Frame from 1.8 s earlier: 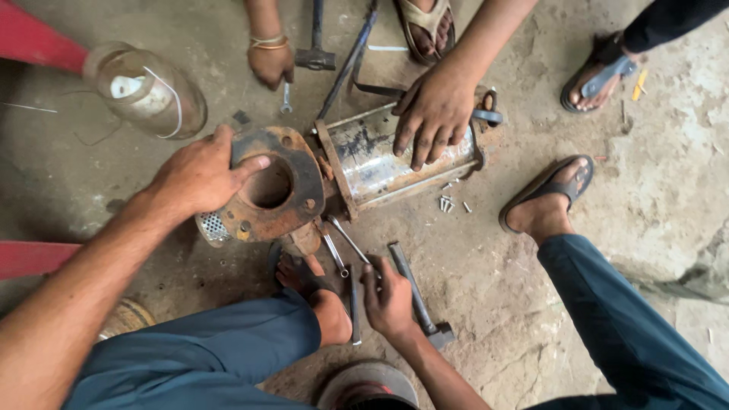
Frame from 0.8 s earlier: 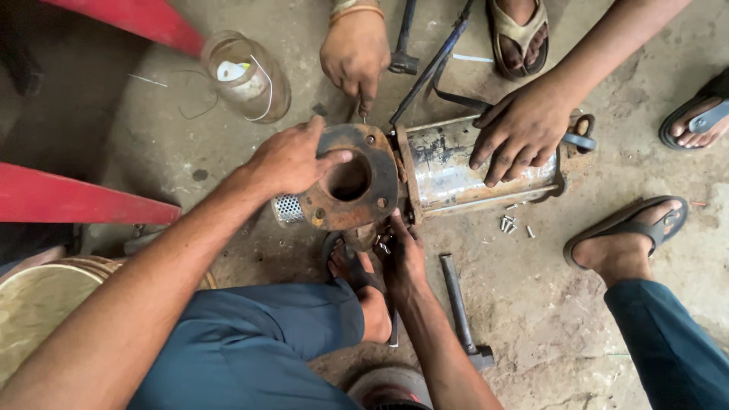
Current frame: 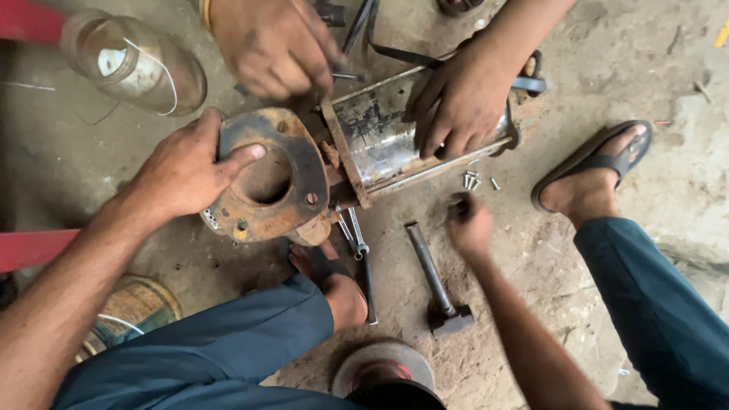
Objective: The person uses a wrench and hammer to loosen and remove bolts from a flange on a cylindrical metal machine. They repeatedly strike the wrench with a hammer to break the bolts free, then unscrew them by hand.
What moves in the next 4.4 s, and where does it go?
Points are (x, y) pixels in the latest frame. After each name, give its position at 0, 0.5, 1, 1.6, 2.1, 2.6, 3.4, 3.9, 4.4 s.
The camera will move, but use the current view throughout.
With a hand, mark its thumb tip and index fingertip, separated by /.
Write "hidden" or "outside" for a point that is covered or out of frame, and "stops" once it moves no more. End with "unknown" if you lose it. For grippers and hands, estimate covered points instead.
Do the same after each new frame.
short silver bolt: hidden hidden (413, 242) (462, 230) (511, 186) hidden hidden hidden hidden
left hand: (259, 151)/(214, 134) (258, 157)/(214, 128) (245, 158)/(210, 120) (239, 161)/(206, 124) (244, 166)/(210, 110) (249, 160)/(203, 118) (253, 160)/(209, 136) (255, 162)/(211, 138) (258, 165)/(217, 143)
right hand: (453, 205)/(454, 198) (461, 186)/(465, 181) (429, 244)/(434, 234) (495, 226)/(481, 223) (506, 185)/(508, 180) (461, 192)/(474, 177) (466, 194)/(470, 183) (457, 189)/(460, 174) (466, 169)/(471, 160)

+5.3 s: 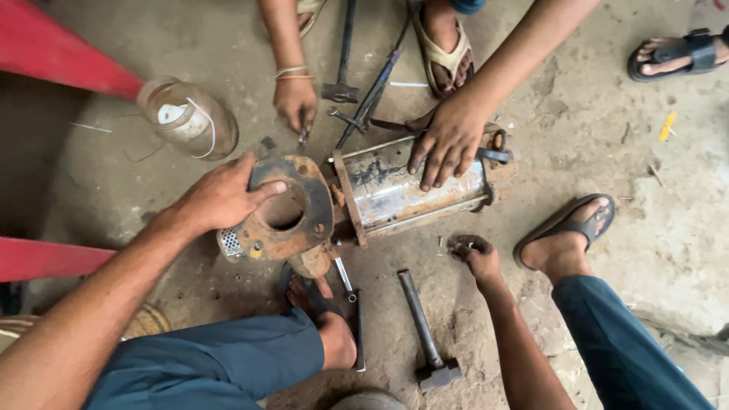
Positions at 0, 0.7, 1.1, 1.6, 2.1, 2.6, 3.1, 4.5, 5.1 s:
silver open-ended wrench: (303, 137) (303, 137) (303, 137) (303, 137) (295, 146) (309, 142) hidden hidden (374, 179)
left hand: (282, 187)/(250, 158) (279, 183)/(246, 160) (278, 182)/(244, 153) (282, 185)/(252, 159) (305, 156)/(298, 146) (330, 152)/(309, 137) (322, 144)/(299, 145) (313, 154)/(302, 144) (377, 180)/(380, 170)
right hand: (460, 246)/(457, 241) (429, 273)/(426, 271) (352, 289)/(358, 287) (355, 294)/(358, 283) (390, 278)/(392, 278) (416, 264)/(412, 263) (427, 257)/(422, 255) (434, 265)/(426, 263) (441, 251)/(433, 246)

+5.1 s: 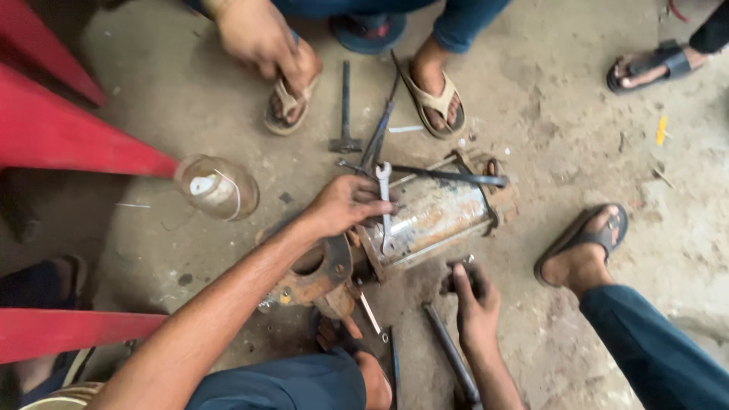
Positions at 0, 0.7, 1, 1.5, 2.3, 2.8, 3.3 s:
silver open-ended wrench: (385, 207) (418, 272) (384, 279) (368, 273) (362, 280) (370, 283) (372, 293)
left hand: (388, 208)/(390, 199) (401, 278)/(406, 263) (352, 202)/(339, 194) (343, 198)/(318, 187) (345, 195)/(317, 191) stops
right hand: (458, 269)/(449, 265) (428, 269)/(425, 266) (398, 291)/(396, 282) (390, 275)/(393, 272) (380, 294)/(386, 290) (389, 291)/(391, 284) (390, 304)/(393, 295)

